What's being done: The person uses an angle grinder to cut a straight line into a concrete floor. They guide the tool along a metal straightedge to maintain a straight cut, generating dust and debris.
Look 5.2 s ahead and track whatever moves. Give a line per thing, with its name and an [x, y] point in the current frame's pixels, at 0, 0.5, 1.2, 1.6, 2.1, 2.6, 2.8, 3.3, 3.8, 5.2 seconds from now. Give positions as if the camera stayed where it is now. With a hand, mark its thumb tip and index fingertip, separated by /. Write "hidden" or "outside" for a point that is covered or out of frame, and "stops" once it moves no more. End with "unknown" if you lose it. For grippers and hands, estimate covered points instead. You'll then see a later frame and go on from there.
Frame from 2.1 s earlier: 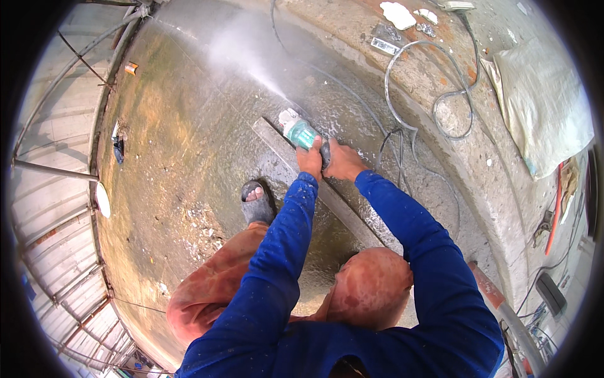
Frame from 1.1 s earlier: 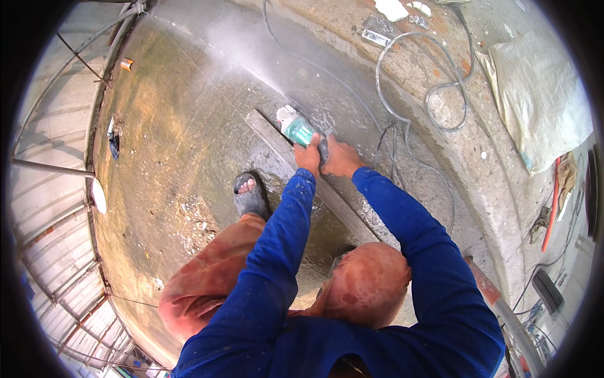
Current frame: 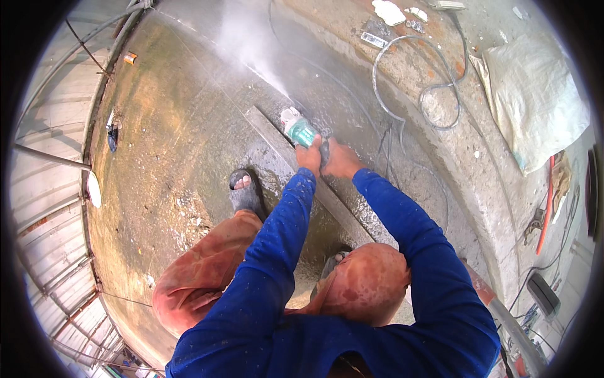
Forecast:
teal angle grinder: [303, 132] [302, 132] [308, 116] [330, 102] [372, 102] [384, 109] [376, 126] [349, 130] [338, 128] [316, 113]
long metal straightedge: [330, 200] [330, 200] [330, 200] [343, 215] [352, 223] [354, 224] [355, 226] [381, 260] stops
left hand: [318, 136]/[310, 138] [317, 136]/[310, 136] [312, 139]/[309, 133] [308, 196]/[326, 179] [312, 183]/[330, 181] [314, 180]/[330, 180] [314, 180]/[330, 180] [326, 148]/[337, 132] [357, 166]/[309, 129] [339, 128]/[344, 120]
right hand: [325, 172]/[334, 146] [323, 170]/[332, 144] [334, 159]/[341, 125] [357, 161]/[370, 118] [386, 178]/[412, 138] [392, 193]/[423, 156] [381, 201]/[410, 165] [352, 202]/[378, 167] [339, 211]/[335, 159] [467, 308]/[496, 303]

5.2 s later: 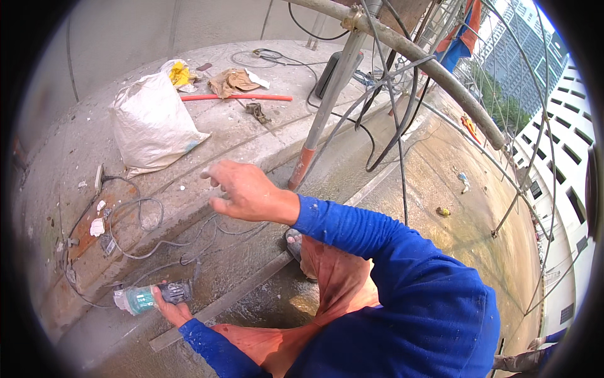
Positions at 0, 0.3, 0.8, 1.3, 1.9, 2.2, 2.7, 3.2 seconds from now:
teal angle grinder: [146, 299] [148, 287] [150, 278] [147, 277] [148, 282] [149, 277] [147, 272] [146, 270]
long grey extension cable: [330, 137] [345, 115] [356, 93] [329, 84] [278, 45] [289, 51] [406, 111] [410, 144]
left hand: [155, 287]/[156, 283] [157, 276]/[158, 272] [158, 270]/[158, 265] [158, 268]/[157, 265] [159, 273]/[158, 270] [160, 270]/[158, 267] [158, 265]/[159, 261] [157, 263]/[158, 259]
right hand: [219, 203]/[214, 178] [374, 98]/[372, 83] [420, 59]/[422, 54] [422, 27]/[424, 28] outside outside [521, 85]/[527, 94] [500, 143]/[502, 154]

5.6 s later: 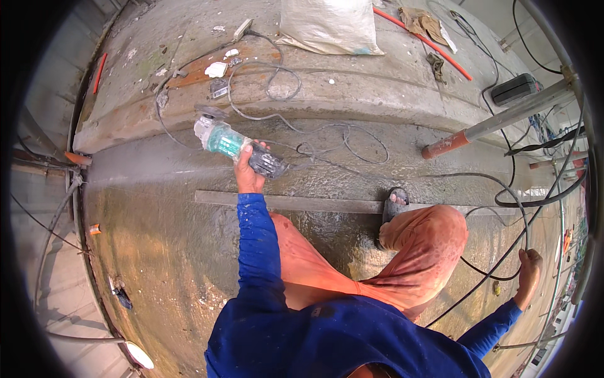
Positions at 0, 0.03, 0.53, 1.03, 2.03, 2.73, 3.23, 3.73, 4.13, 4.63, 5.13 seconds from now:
teal angle grinder: [232, 145] [231, 144] [212, 155] [220, 147] [236, 134] [236, 136] [233, 138] [231, 140] [231, 143] [233, 141] [224, 150]
long grey extension cable: [481, 176] [481, 174] [486, 165] [537, 120] [521, 42] [515, 79] [473, 40] [466, 29] [457, 39] [446, 49] [437, 63]
left hand: [249, 147]/[251, 141] [248, 147]/[250, 141] [224, 152]/[228, 147] [231, 146]/[240, 140] [247, 135]/[253, 132] [248, 136]/[253, 133] [248, 136]/[253, 132] [246, 139]/[252, 133] [245, 142]/[251, 135] [249, 139]/[254, 133] [242, 146]/[243, 141]
right hand: [524, 249]/[524, 259] [523, 248]/[524, 256] [530, 226]/[529, 233] unknown

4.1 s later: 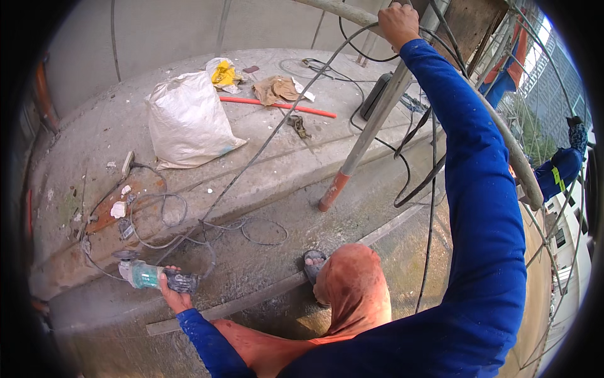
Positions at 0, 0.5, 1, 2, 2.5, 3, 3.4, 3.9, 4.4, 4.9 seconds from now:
teal angle grinder: [152, 277] [153, 275] [149, 285] [153, 313] [151, 310] [155, 307] [159, 310] [144, 195] [211, 148] [279, 170]
long grey extension cable: [302, 94] [295, 112] [285, 136] [242, 172] stops
thin dark grinder power cord: [281, 227] [281, 227] [281, 227] [265, 226] [250, 125] [251, 188] stops
left hand: [162, 273]/[165, 265] [165, 269]/[167, 262] [161, 278]/[161, 273] [161, 311]/[163, 304] [160, 310]/[159, 300] [165, 306]/[164, 297] [167, 304]/[166, 296] [167, 189]/[158, 190] [225, 146]/[220, 146] [187, 233]/[191, 234]
right hand: [394, 26]/[393, 21] [402, 34]/[405, 32] [391, 30]/[402, 20] [280, 233]/[283, 230] [273, 76]/[274, 70] [292, 162]/[292, 160] [270, 225]/[269, 222] [240, 150]/[232, 149] [226, 165]/[212, 147] [290, 189]/[281, 173]

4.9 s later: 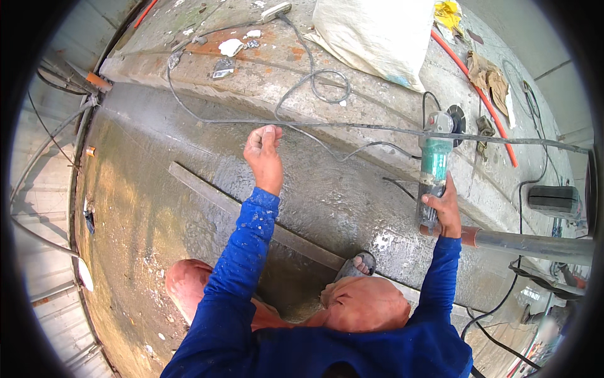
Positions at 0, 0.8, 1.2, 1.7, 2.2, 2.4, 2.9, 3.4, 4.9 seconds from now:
teal angle grinder: [435, 165] [253, 175] [262, 152] [261, 155] [256, 166] [236, 175] [237, 164] [233, 176] [212, 173]
left hand: [277, 129]/[282, 132] [282, 186]/[269, 178] [305, 198]/[278, 176] [301, 195]/[289, 184] [290, 192]/[285, 183] [267, 201]/[270, 184] [246, 197]/[250, 190] [244, 178]/[250, 179] [228, 169]/[227, 172]
right hand: [423, 198]/[433, 169] [270, 202]/[278, 161] [256, 162]/[265, 141] [246, 154]/[266, 121] [239, 157]/[265, 129] [248, 196]/[260, 183] [248, 194]/[246, 177] [257, 204]/[263, 175] [242, 200]/[244, 176]

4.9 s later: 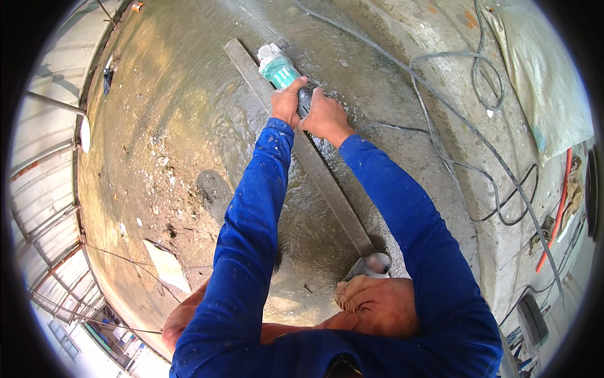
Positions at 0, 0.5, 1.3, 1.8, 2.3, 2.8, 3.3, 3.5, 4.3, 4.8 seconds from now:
teal angle grinder: [281, 74] [282, 72] [284, 72] [285, 72] [281, 74] [283, 71] [289, 80] [289, 81] [290, 79] [295, 88]
left hand: [304, 78]/[300, 80] [305, 76]/[301, 80] [306, 77]/[302, 80] [307, 76]/[302, 83] [305, 77]/[298, 85] [301, 76]/[296, 84] [309, 86]/[304, 95] [310, 86]/[305, 94] [312, 84]/[304, 92] [317, 95]/[310, 102]
right hand: [303, 123]/[320, 97] [304, 122]/[321, 94] [304, 121]/[321, 94] [303, 121]/[320, 94] [302, 123]/[320, 94] [301, 119]/[319, 92] [308, 132]/[327, 98] [307, 132]/[326, 103] [312, 129]/[330, 97] [317, 139]/[334, 110]

